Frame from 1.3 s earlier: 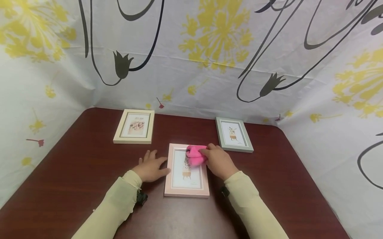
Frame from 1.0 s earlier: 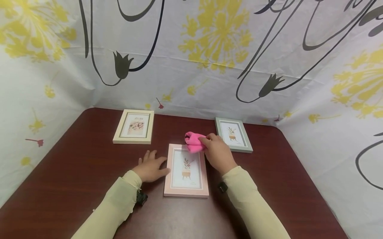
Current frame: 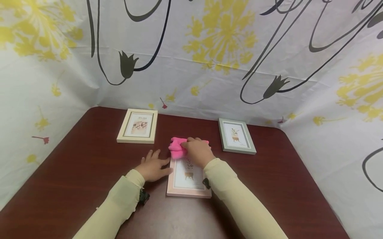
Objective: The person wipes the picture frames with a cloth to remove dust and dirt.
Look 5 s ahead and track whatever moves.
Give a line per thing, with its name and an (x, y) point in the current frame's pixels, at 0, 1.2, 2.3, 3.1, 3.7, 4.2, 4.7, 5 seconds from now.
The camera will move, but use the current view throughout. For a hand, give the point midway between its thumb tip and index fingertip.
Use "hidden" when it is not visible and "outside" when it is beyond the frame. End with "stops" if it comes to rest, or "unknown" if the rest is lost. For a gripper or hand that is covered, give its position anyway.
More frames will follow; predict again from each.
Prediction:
pink cloth: (180, 148) (182, 149) (186, 151) (179, 156) (177, 190) (194, 185) (191, 184) (175, 190)
right hand: (188, 149) (190, 150) (194, 151) (187, 156) (185, 187) (203, 187) (200, 186) (183, 190)

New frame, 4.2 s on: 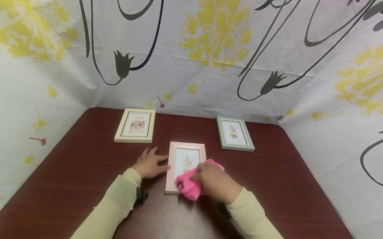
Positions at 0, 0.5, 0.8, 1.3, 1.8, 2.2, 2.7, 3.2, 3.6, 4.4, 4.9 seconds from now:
pink cloth: (191, 183) (188, 182) (172, 188) (193, 181) (179, 186) (179, 190) (196, 170) (181, 147) (174, 147) (175, 172) (175, 179)
right hand: (201, 184) (198, 184) (180, 188) (205, 182) (190, 187) (187, 189) (208, 172) (190, 148) (182, 151) (184, 174) (184, 180)

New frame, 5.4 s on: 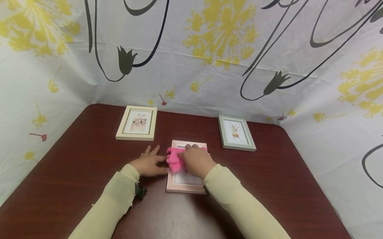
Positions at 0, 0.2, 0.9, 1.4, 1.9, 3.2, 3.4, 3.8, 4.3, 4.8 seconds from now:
pink cloth: (177, 159) (177, 149) (177, 166) (178, 177) (177, 152) (203, 165) (231, 156) (236, 160) (237, 162) hidden
left hand: (172, 165) (172, 165) (171, 164) (172, 164) (172, 165) (172, 164) (171, 164) (171, 166) (173, 177) unknown
right hand: (188, 163) (187, 154) (187, 167) (187, 178) (188, 158) (213, 165) (238, 158) (245, 161) (244, 165) unknown

